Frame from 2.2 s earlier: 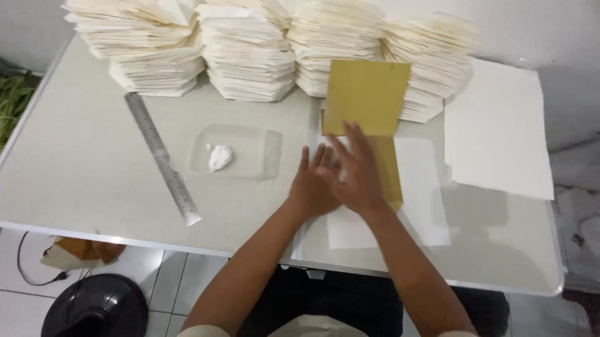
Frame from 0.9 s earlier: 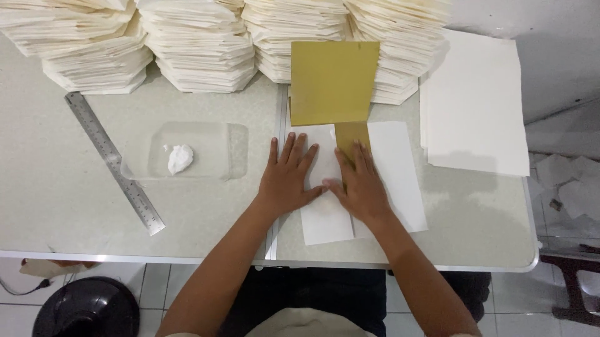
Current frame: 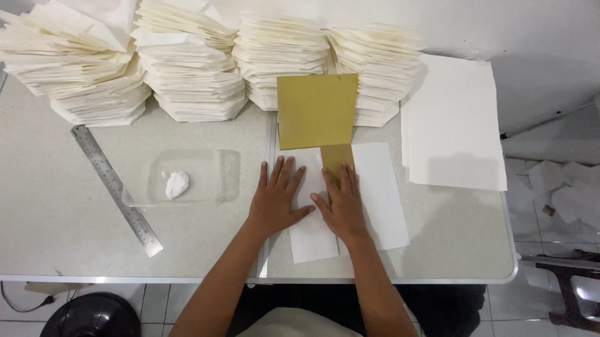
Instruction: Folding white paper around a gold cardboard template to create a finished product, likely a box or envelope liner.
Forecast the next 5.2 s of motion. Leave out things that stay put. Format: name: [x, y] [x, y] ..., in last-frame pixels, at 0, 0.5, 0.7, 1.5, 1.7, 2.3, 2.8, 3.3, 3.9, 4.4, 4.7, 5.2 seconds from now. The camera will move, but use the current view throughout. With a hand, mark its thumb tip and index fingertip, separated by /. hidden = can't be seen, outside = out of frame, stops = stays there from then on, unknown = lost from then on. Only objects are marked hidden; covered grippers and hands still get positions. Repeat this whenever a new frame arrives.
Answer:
right hand: [311, 194]/[323, 169] [307, 183]/[318, 159] [311, 199]/[320, 172] [308, 199]/[318, 169] [304, 178]/[315, 151] [305, 187]/[318, 160] [309, 202]/[321, 173] [311, 183]/[322, 157] [303, 176]/[316, 147] [308, 204]/[321, 175] [303, 185]/[318, 157] [328, 235]/[341, 204]

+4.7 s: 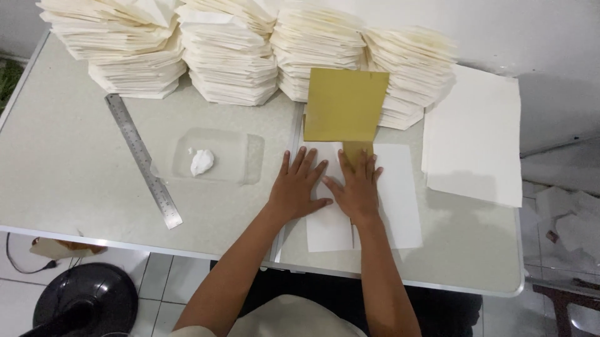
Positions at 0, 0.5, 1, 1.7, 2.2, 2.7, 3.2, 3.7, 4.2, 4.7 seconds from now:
right hand: [324, 178]/[341, 152] [346, 229]/[360, 201] [394, 234]/[384, 206] [207, 192]/[207, 155] [205, 185]/[209, 165] [200, 182]/[204, 157] [318, 183]/[327, 159] [333, 197]/[344, 179] [327, 185]/[340, 162] [328, 205]/[340, 180]

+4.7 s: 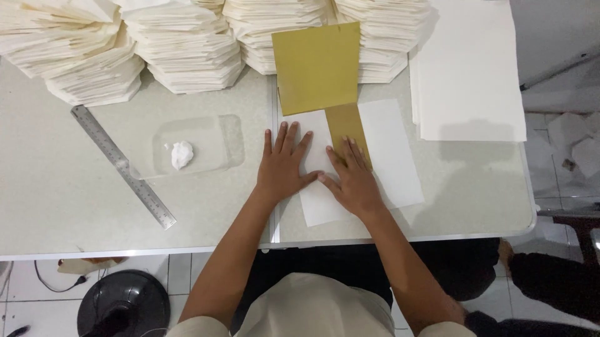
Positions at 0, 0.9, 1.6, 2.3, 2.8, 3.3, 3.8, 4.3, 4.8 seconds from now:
right hand: [318, 177]/[326, 149] [311, 142]/[318, 115] [316, 148]/[324, 120] [315, 148]/[321, 119] [325, 175]/[328, 145] [317, 142]/[323, 112] [326, 180]/[327, 151] [319, 146]/[325, 115] [321, 136]/[329, 108]

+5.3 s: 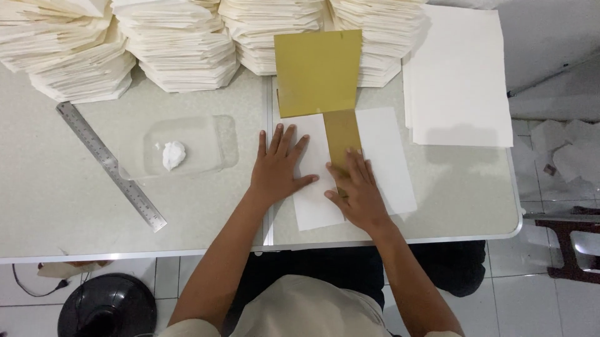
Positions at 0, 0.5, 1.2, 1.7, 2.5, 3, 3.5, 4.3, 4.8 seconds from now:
right hand: [325, 191]/[327, 165] [205, 184]/[200, 147] [182, 178]/[175, 140] [333, 213]/[340, 191] [324, 211]/[334, 194] [320, 215]/[332, 185] [331, 241]/[338, 219] [330, 226]/[337, 196] [326, 251]/[334, 220]

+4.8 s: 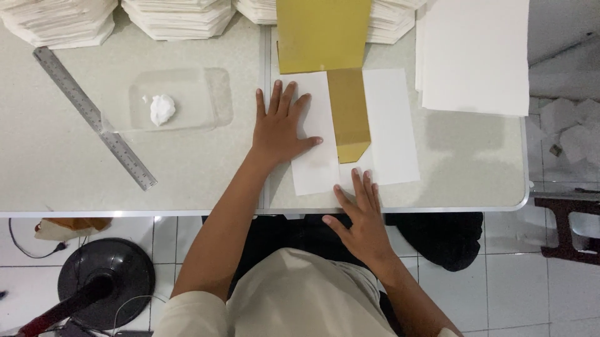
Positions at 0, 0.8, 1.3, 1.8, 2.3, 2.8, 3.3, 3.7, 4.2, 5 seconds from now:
white paper sheet: [343, 129] [343, 129] [343, 129] [343, 129] [343, 129] [342, 130] [340, 130] [344, 129] [329, 132] [329, 132]
right hand: [324, 218]/[333, 186] [327, 204]/[338, 177] [322, 222]/[335, 188] [332, 183]/[357, 158] [328, 212]/[334, 182] [384, 145]/[433, 106] [381, 147]/[437, 116] [401, 118]/[442, 77] [336, 131]/[339, 79] [334, 135]/[339, 89]

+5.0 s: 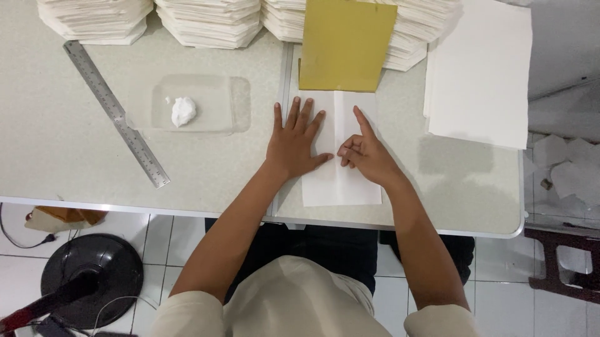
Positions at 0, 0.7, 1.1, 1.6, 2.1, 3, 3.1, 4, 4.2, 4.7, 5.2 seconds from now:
left hand: [332, 155]/[324, 114] [341, 155]/[320, 114] [330, 148]/[321, 115] [326, 141]/[321, 115] [325, 140]/[320, 115] [333, 145]/[323, 114] [333, 145]/[324, 115] [341, 152]/[323, 113] stops
right hand: [345, 151]/[354, 108] [372, 112]/[411, 80] [328, 170]/[361, 122] [331, 144]/[356, 102] [339, 145]/[345, 103] [344, 148]/[349, 110] [343, 147]/[347, 110] [333, 131]/[388, 78] [326, 105]/[388, 54] [338, 122]/[392, 76] [331, 199]/[374, 139]

